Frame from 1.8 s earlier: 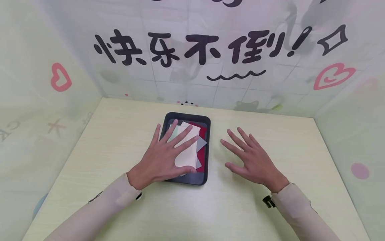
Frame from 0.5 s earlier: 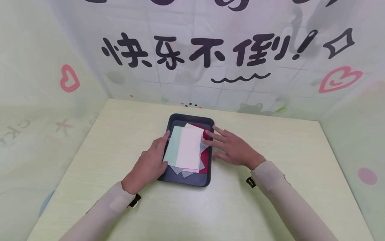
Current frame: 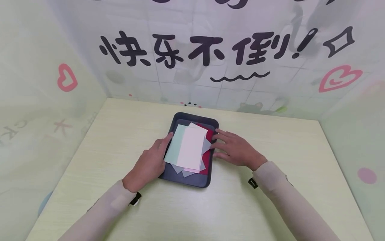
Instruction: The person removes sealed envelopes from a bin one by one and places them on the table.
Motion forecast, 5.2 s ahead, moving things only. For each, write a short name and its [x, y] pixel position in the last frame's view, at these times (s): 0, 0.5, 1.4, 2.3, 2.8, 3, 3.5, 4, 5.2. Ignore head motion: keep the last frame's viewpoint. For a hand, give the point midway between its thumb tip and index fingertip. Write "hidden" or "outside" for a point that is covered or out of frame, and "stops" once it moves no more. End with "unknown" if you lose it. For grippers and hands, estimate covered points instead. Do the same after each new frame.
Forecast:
dark plastic tray: [190, 149] [199, 151] [209, 155] [210, 160] [211, 156] stops
pale pink envelope: [191, 148] [191, 148] [191, 148] [191, 148] [191, 148] [191, 148] [191, 148] [191, 148] [213, 162]
left hand: [161, 145] [164, 144] [170, 143] [175, 135] [174, 143] [173, 150] stops
right hand: [207, 152] [214, 159] [216, 175] [208, 185] [208, 181] [209, 181] [215, 169] [211, 162] [209, 164]

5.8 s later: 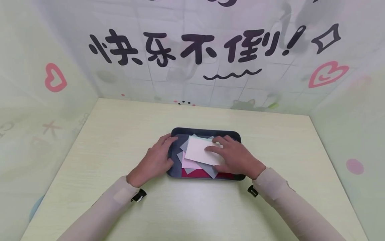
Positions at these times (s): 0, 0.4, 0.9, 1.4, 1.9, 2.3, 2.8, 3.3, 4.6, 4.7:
pale pink envelope: [208, 151] [213, 144] [224, 132] [240, 124] [248, 127] [249, 132] stops
right hand: [205, 157] [210, 150] [222, 140] [236, 131] [241, 131] [240, 132] [239, 132] [239, 132] [217, 137] [212, 142]

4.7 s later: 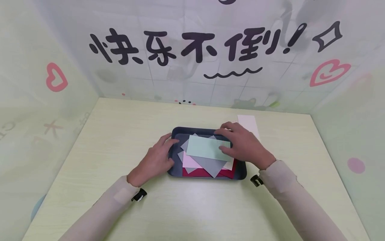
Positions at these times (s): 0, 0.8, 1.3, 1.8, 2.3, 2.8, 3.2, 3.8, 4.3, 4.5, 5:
right hand: [213, 141] [200, 152] [201, 152] [201, 152] [201, 153] [201, 152] [202, 151] [204, 146] [204, 144] [202, 146] [205, 154]

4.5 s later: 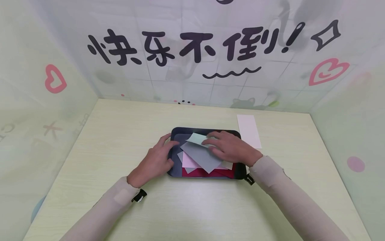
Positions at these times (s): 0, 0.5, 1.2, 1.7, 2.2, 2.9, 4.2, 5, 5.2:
mint green envelope: [208, 143] [210, 149] [215, 145] [223, 135] [242, 126] [261, 125] [268, 130] stops
right hand: [202, 146] [204, 154] [210, 150] [219, 140] [238, 132] [254, 129] [258, 128] stops

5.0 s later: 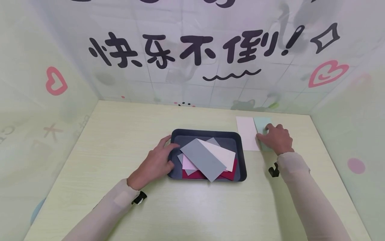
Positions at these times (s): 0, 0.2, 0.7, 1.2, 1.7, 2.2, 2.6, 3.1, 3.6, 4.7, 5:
right hand: [257, 131] [258, 132] [261, 132] [260, 131] [247, 126] [224, 130] [209, 138] [195, 147] [190, 155] [194, 157] [197, 156]

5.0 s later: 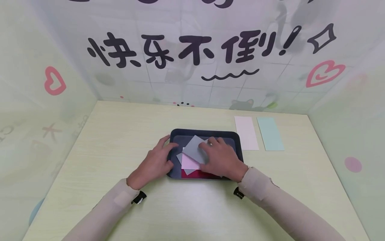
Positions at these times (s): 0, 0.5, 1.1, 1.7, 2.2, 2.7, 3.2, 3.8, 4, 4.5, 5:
gray envelope: [204, 155] [214, 146] [239, 136] [262, 134] [277, 135] [288, 137] [293, 140] stops
right hand: [196, 155] [207, 148] [229, 136] [252, 133] [267, 132] [279, 135] [284, 138] [285, 138] [285, 138] [285, 139] [278, 133]

